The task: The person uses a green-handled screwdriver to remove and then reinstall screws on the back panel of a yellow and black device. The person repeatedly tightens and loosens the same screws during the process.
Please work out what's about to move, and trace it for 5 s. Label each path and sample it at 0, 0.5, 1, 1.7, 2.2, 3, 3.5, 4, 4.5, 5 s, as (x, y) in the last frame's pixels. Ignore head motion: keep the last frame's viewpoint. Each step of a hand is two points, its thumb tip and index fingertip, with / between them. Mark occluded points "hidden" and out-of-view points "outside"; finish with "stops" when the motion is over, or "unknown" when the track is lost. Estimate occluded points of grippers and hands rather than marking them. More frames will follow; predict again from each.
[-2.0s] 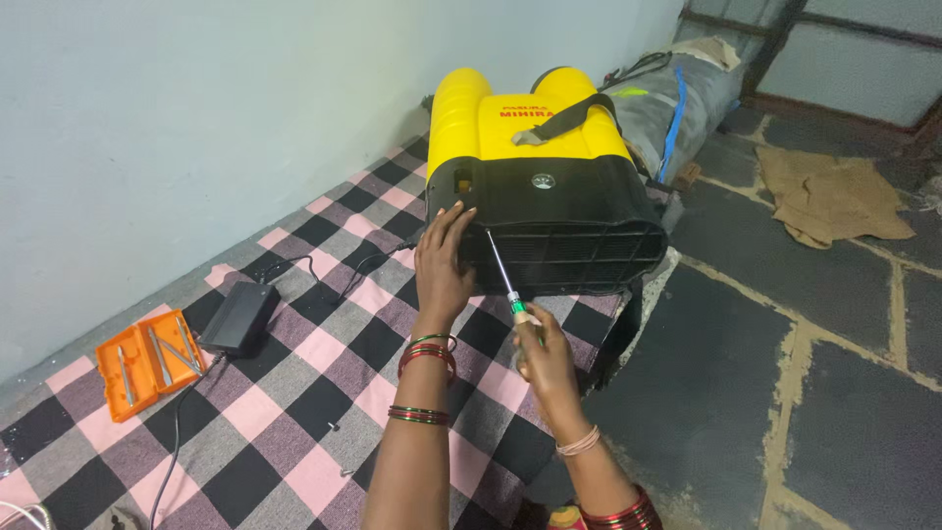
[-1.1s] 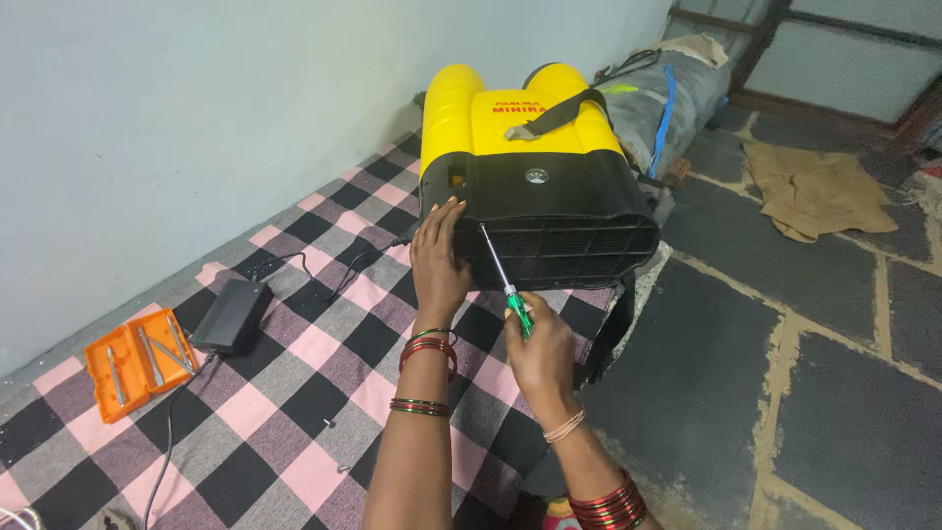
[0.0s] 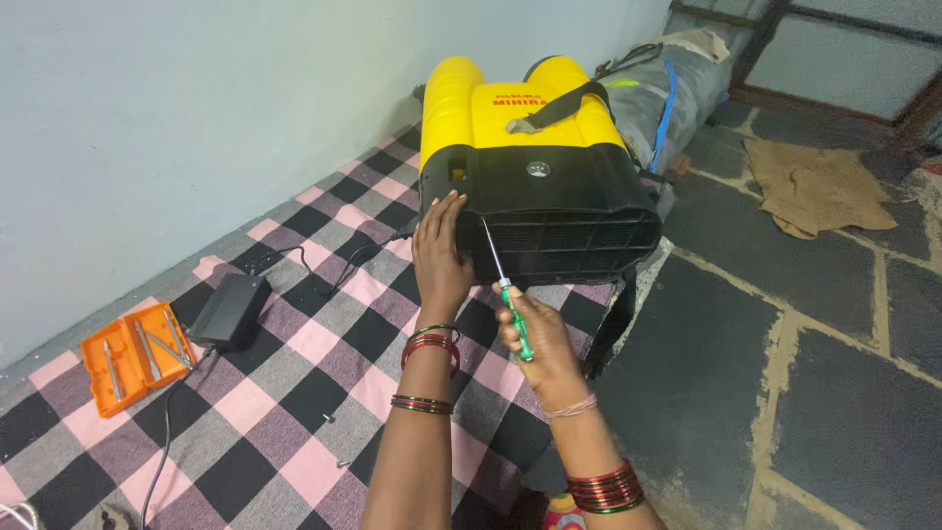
right hand: (508, 294)/(494, 291) (504, 293)/(514, 292) (513, 289)/(490, 290) (515, 283)/(489, 281) (498, 289)/(499, 291) (496, 290)/(495, 288) (515, 279)/(487, 280) (495, 293)/(492, 298) (492, 284)/(483, 295) (508, 277)/(486, 282)

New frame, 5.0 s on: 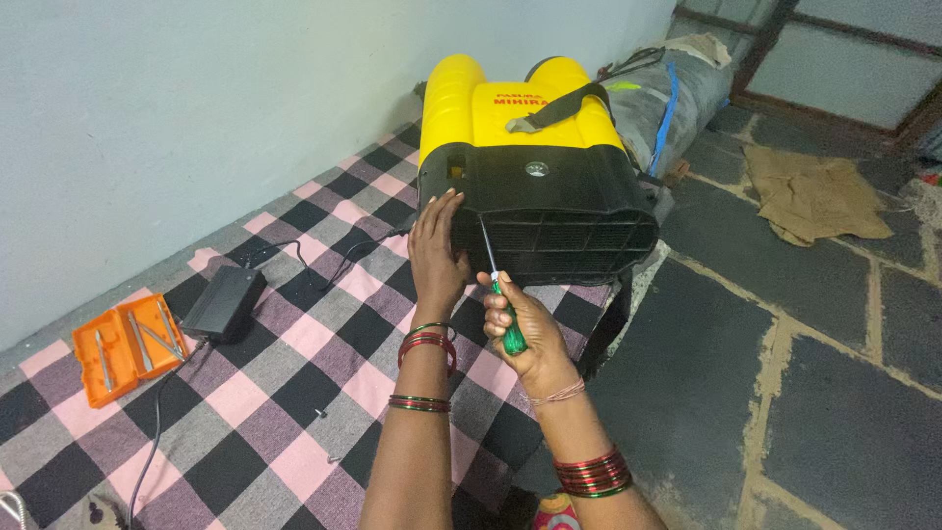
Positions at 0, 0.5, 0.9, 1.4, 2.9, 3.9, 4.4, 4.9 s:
green-handled screwdriver: (496, 280) (472, 334) (463, 347) (467, 348) (474, 342) (524, 344) (552, 369) (569, 377)
small silver screw: (319, 412) (319, 412) (318, 413) (317, 414) (458, 272) (518, 283) (552, 288) (549, 294)
left hand: (454, 257)/(460, 197) (420, 283)/(420, 229) (255, 385)/(249, 366) (321, 415)/(311, 401) (448, 278)/(449, 274) (506, 287)/(507, 282) (538, 298)/(541, 292) (540, 294)/(548, 296)
right hand: (507, 275)/(484, 279) (465, 345)/(463, 336) (453, 364)/(463, 351) (457, 363)/(458, 354) (479, 353)/(480, 339) (520, 362)/(523, 340) (548, 391)/(556, 366) (570, 397)/(573, 371)

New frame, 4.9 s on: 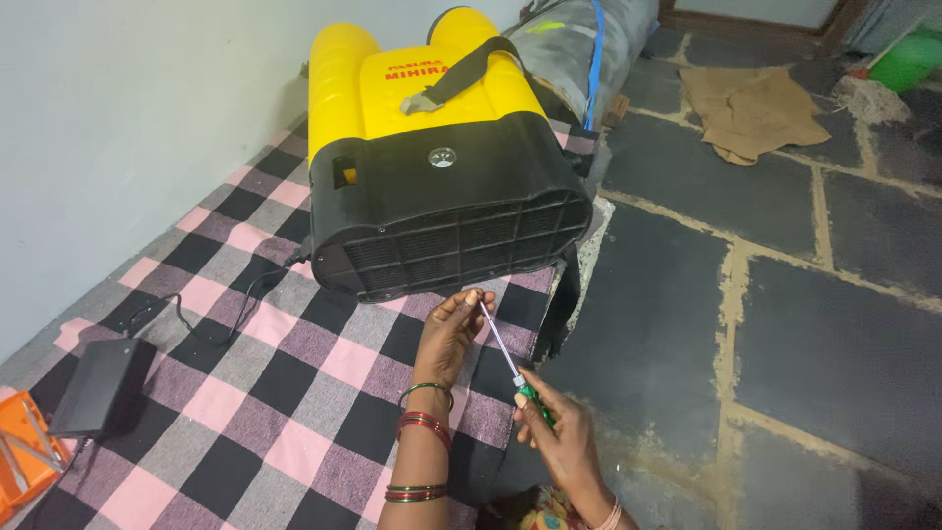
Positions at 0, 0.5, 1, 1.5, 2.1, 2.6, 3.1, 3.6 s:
green-handled screwdriver: (518, 380) (524, 375) (520, 375) (522, 376) (528, 373) (571, 328) (579, 287) (579, 283)
small silver screw: (478, 294) (480, 293) (475, 292) (477, 293) (486, 290) (532, 235) (541, 200) (540, 201)
left hand: (471, 294)/(480, 293) (468, 294)/(478, 297) (467, 293)/(477, 297) (469, 295)/(481, 296) (482, 292)/(495, 293) (533, 250)/(539, 240) (543, 210)/(547, 205) (540, 209)/(546, 206)
right hand: (521, 403)/(522, 371) (530, 401)/(530, 365) (524, 405)/(525, 365) (526, 405)/(526, 363) (528, 398)/(528, 360) (569, 351)/(573, 315) (576, 309)/(580, 276) (578, 309)/(581, 272)

